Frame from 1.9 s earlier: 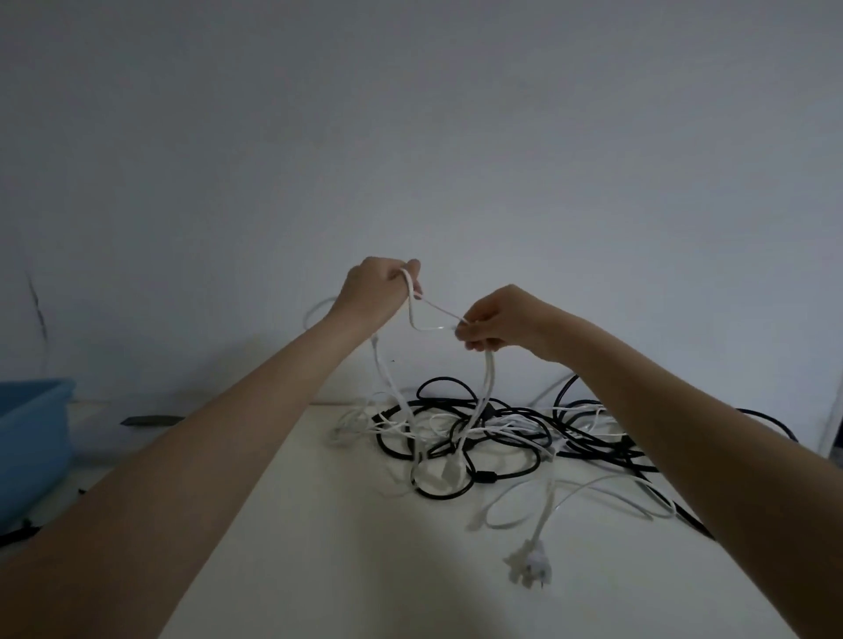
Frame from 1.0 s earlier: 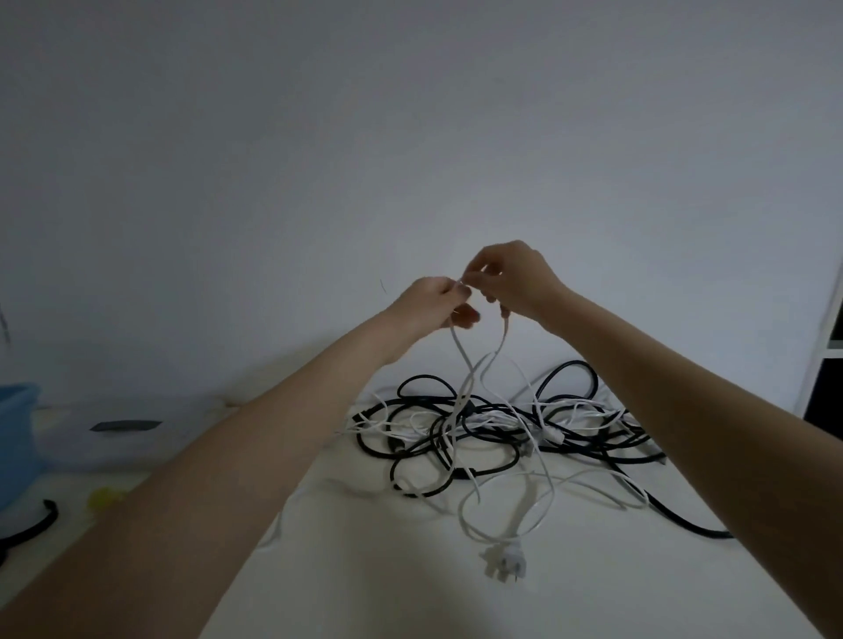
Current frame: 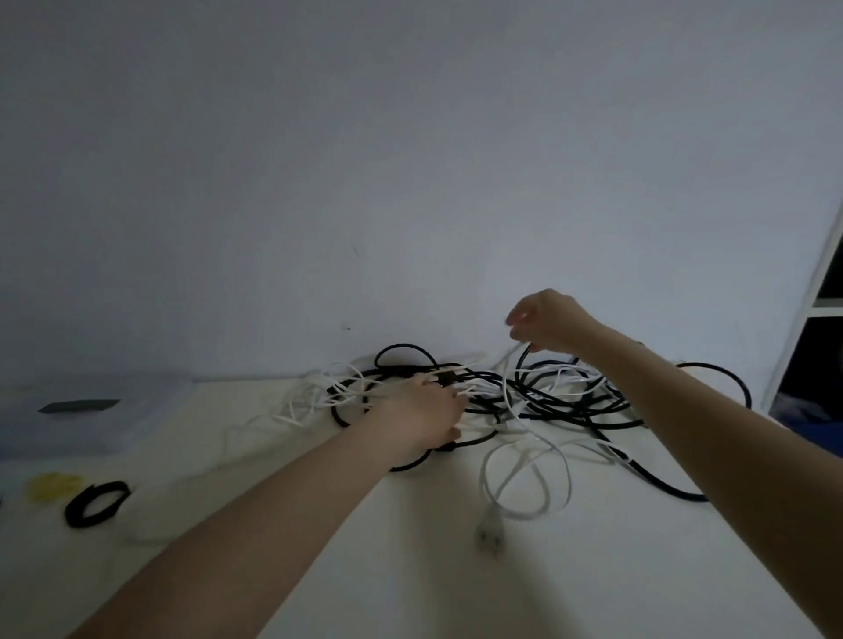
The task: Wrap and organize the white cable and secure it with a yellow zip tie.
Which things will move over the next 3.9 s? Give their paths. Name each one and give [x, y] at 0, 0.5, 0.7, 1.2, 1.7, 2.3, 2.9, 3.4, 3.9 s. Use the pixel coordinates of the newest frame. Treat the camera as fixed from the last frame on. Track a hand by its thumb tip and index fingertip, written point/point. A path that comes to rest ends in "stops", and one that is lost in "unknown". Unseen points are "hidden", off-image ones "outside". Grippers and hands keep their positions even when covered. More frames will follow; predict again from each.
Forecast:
white power cable: [511, 389] [516, 397] [487, 307] [388, 346] [522, 375] [453, 355] [424, 341] [407, 339] [378, 326]
left hand: [458, 421]/[456, 400] [434, 327]/[425, 356] [448, 275]/[443, 306] [402, 228]/[412, 243] [404, 309]/[405, 335] [416, 297]/[429, 308] [337, 184]/[344, 192] [324, 194]/[323, 204] [299, 154]/[299, 166]
right hand: [516, 335]/[511, 328] [461, 330]/[454, 353] [478, 274]/[468, 301] [396, 333]/[378, 349] [467, 328]/[501, 324] [422, 268]/[409, 289] [430, 361]/[433, 384] [415, 355]/[426, 343] [374, 334]/[405, 368]

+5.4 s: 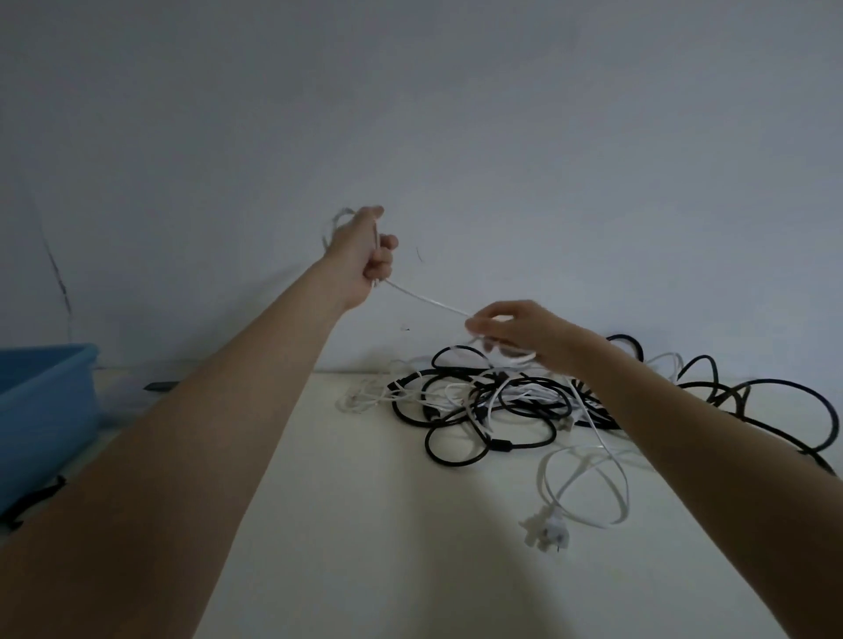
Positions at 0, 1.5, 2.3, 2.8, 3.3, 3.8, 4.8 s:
white power cable: [454, 312] [464, 337] [445, 342] [419, 365] [414, 317] [437, 290] [420, 336]
left hand: [370, 220]/[385, 215] [371, 242]/[389, 275] [457, 234]/[499, 240] [449, 344]/[460, 360] [408, 294]/[420, 299] [438, 229]/[471, 235] [454, 307]/[486, 329]
right hand: [466, 326]/[464, 336] [517, 341]/[517, 350] [431, 386]/[486, 402] [493, 305]/[527, 304] [458, 289]/[455, 297] [454, 372]/[479, 400] [465, 325]/[481, 339]

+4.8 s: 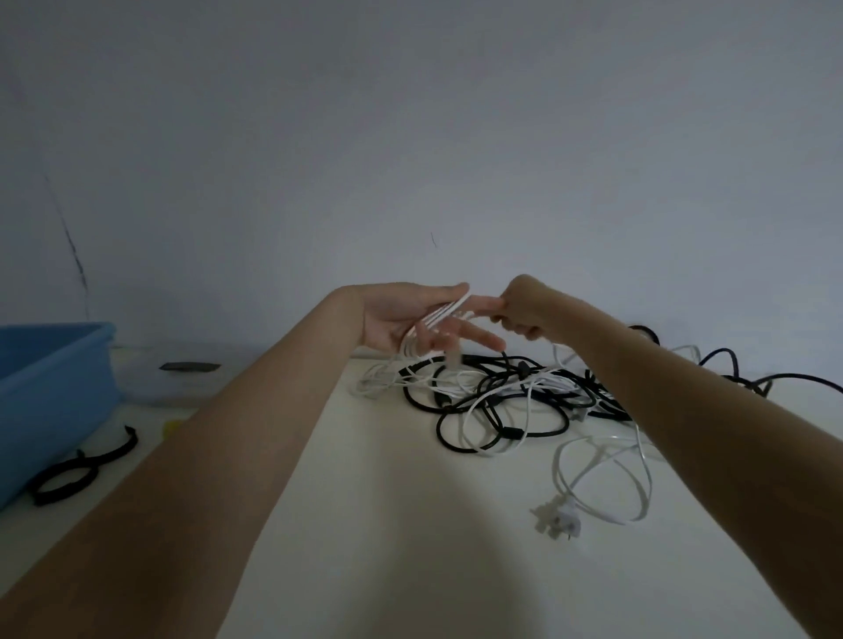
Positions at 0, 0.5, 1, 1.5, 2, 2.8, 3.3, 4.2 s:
white power cable: [435, 320] [411, 307] [438, 270] [445, 360] [437, 263] [444, 316] [465, 298] [431, 259]
left hand: [471, 291]/[503, 314] [417, 283]/[425, 294] [466, 218]/[502, 230] [468, 320]/[490, 334] [425, 214]/[453, 212] [444, 277]/[463, 286] [491, 262]/[531, 278] [416, 226]/[447, 224]
right hand: [480, 311]/[496, 325] [479, 305]/[446, 282] [443, 341]/[499, 364] [500, 276]/[526, 282] [452, 327]/[446, 357] [495, 279]/[481, 307] [468, 355]/[522, 353] [457, 324]/[449, 363]

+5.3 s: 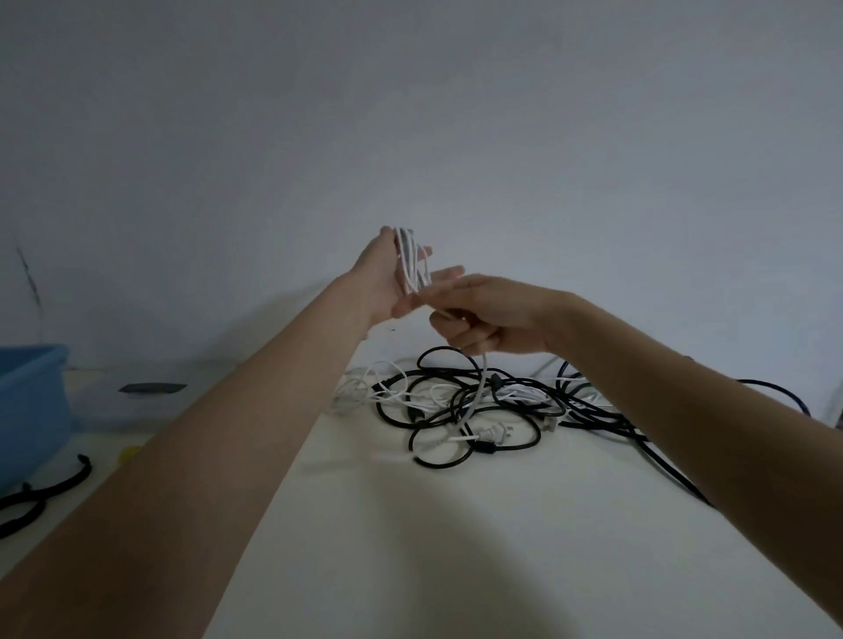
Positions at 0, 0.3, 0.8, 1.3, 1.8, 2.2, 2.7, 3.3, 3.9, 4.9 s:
white power cable: [412, 264] [437, 277] [434, 379] [425, 310] [447, 355] [417, 380] [399, 366] [397, 346] [374, 334] [83, 370]
left hand: [396, 232]/[433, 245] [454, 225]/[492, 245] [473, 341]/[499, 379] [421, 270]/[447, 288] [489, 320]/[529, 386] [437, 330]/[461, 362] [431, 308]/[426, 322] [415, 294]/[392, 324] [382, 276]/[368, 312] [90, 304]/[82, 348]
right hand: [423, 293]/[404, 321] [419, 328]/[479, 348] [483, 321]/[530, 324] [440, 296]/[460, 319] [474, 375]/[497, 383] [456, 313]/[456, 333] [418, 370]/[437, 390] [399, 349]/[382, 348] [365, 346]/[361, 352] [128, 477]/[117, 465]

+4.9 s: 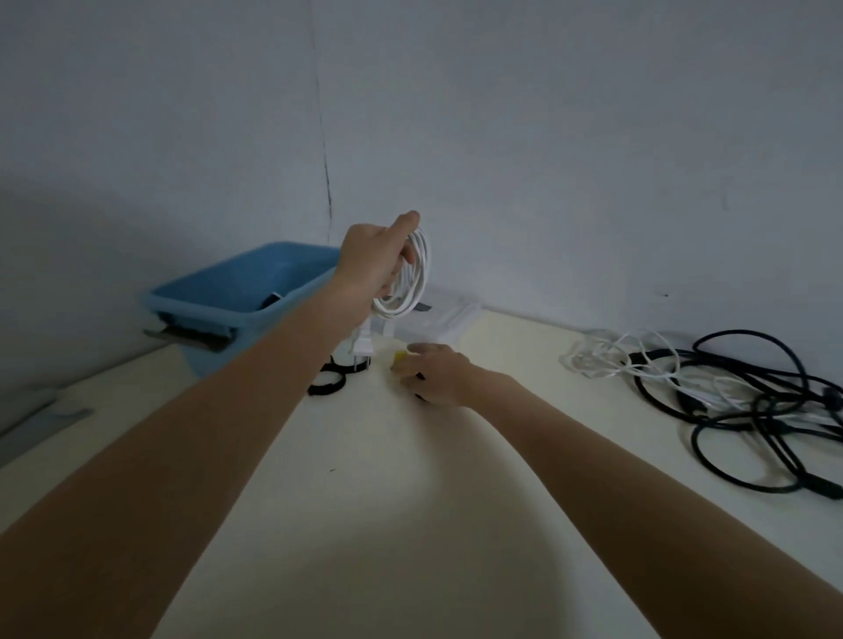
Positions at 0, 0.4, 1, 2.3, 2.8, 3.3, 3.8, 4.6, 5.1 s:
white power cable: [403, 277] [405, 281] [600, 338] [623, 341] [666, 327] [648, 295] [650, 280] [669, 398] [682, 415]
yellow cable tie: [400, 358] [425, 316] [658, 318] [712, 327] [744, 337] [691, 321] [701, 308] [756, 381] [708, 336]
left hand: [415, 216]/[408, 256] [427, 228]/[427, 257] [636, 296]/[611, 304] [680, 305]/[653, 319] [735, 297]/[684, 305] [648, 214]/[645, 263] [635, 208]/[639, 253] [707, 406]/[684, 403] [769, 368]/[722, 411]
right hand: [403, 378]/[391, 364] [427, 321]/[416, 320] [640, 305]/[649, 307] [712, 322]/[698, 340] [710, 324]/[691, 353] [663, 302]/[632, 308] [680, 295]/[649, 298] [706, 365]/[727, 381] [670, 299]/[686, 326]

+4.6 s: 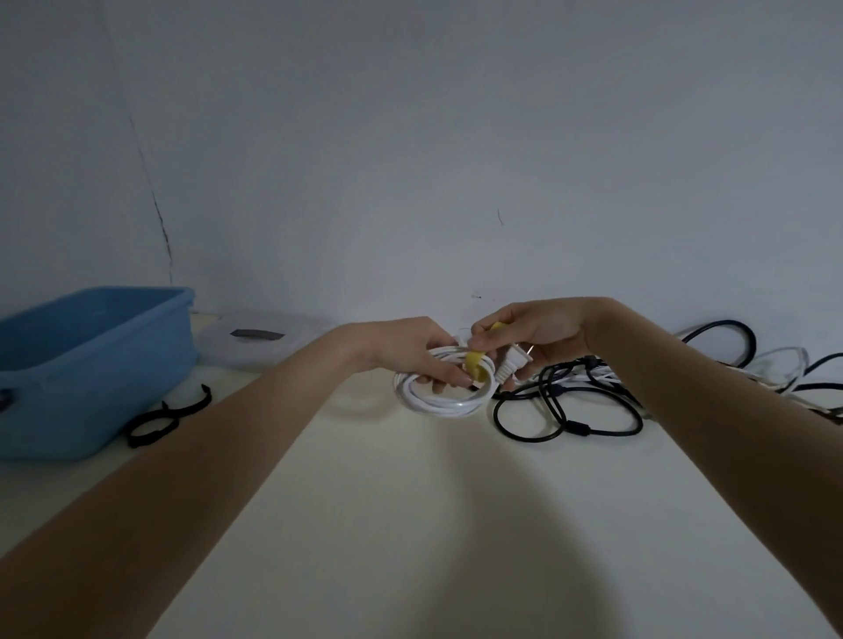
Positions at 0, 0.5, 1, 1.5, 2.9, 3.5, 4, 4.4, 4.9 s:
white power cable: [447, 381] [468, 393] [454, 401] [454, 368] [435, 366] [443, 377] [442, 379] [441, 382] [442, 392]
yellow cable tie: [478, 356] [464, 326] [441, 330] [484, 314] [455, 353] [445, 371] [456, 361] [459, 366] [457, 374]
left hand: [473, 382]/[458, 383] [511, 345]/[493, 384] [510, 360]/[486, 379] [476, 317]/[467, 337] [453, 328]/[457, 347] [451, 338]/[456, 356] [466, 348]/[458, 363] [483, 349]/[468, 372] [464, 353]/[465, 367]
right hand: [468, 349]/[482, 360] [454, 301]/[463, 321] [427, 311]/[443, 330] [486, 298]/[490, 310] [456, 342]/[453, 354] [448, 363]/[440, 361] [453, 349]/[478, 348] [456, 353]/[478, 360] [455, 358]/[474, 373]

